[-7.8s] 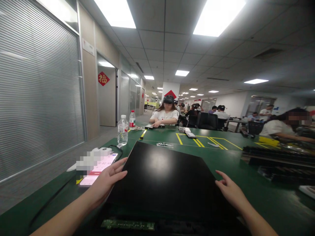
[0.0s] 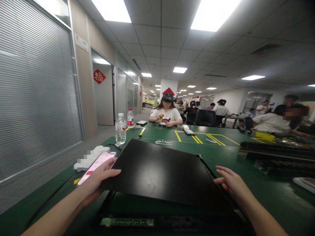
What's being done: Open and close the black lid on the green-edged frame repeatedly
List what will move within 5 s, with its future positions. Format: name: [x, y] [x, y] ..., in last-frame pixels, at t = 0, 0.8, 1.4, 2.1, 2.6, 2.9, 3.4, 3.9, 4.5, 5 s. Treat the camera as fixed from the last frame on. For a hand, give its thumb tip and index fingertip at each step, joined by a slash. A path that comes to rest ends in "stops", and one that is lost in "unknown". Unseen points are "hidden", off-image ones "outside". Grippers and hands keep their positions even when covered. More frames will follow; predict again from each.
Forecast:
flat black display panel: [165, 172] [166, 174] [165, 174] [164, 175] [164, 176] [164, 177] stops
left hand: [122, 169]/[124, 160] [127, 174]/[128, 166] [127, 174]/[127, 167] [127, 177]/[130, 164] [126, 176]/[130, 163] [126, 173]/[130, 164] [124, 172]/[128, 164] stops
right hand: [217, 169]/[215, 167] [219, 169]/[217, 170] [218, 170]/[216, 172] [216, 171]/[213, 175] [215, 172]/[213, 176] [215, 173]/[213, 177] [214, 175]/[212, 177] stops

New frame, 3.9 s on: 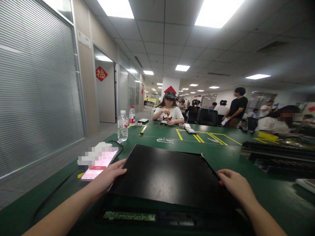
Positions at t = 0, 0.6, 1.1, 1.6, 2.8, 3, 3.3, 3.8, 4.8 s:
left hand: [131, 168]/[132, 158] [130, 169]/[132, 159] [131, 169]/[132, 158] [131, 168]/[132, 159] [131, 166]/[131, 160] [129, 171]/[131, 165] [128, 175]/[129, 169] [128, 176]/[129, 170] [122, 201]/[135, 180]

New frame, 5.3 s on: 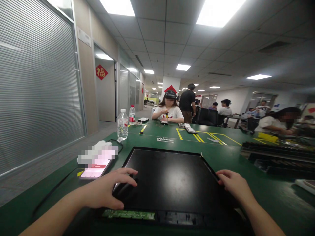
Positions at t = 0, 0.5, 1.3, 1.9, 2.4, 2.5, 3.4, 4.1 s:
left hand: [117, 208]/[135, 186] [118, 206]/[133, 191] [123, 173]/[127, 169] [117, 174]/[127, 169] [117, 176]/[127, 169] [116, 175]/[126, 169] [119, 176]/[128, 164] [120, 176]/[129, 166]

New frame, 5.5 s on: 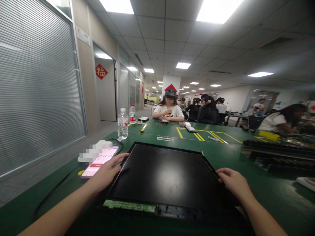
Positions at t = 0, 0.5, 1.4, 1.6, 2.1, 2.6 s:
left hand: [123, 167]/[129, 155] [125, 168]/[125, 156] [126, 169]/[127, 157] [125, 167]/[127, 155] [125, 166]/[127, 154] [124, 162]/[127, 148]

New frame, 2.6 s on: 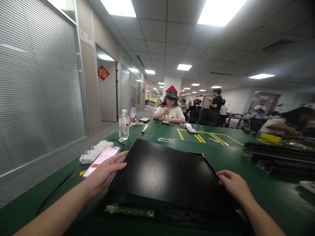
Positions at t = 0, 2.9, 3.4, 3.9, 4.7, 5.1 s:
flat black display panel: [169, 171] [245, 164] [246, 165] [242, 165] stops
left hand: [127, 163]/[130, 150] [130, 180]/[135, 169] [132, 184]/[138, 171] [134, 181]/[137, 166] unknown
right hand: [221, 176]/[217, 176] [262, 173]/[271, 180] [257, 177]/[266, 177] [253, 177]/[264, 182] [245, 180]/[254, 181] [245, 180]/[253, 181]

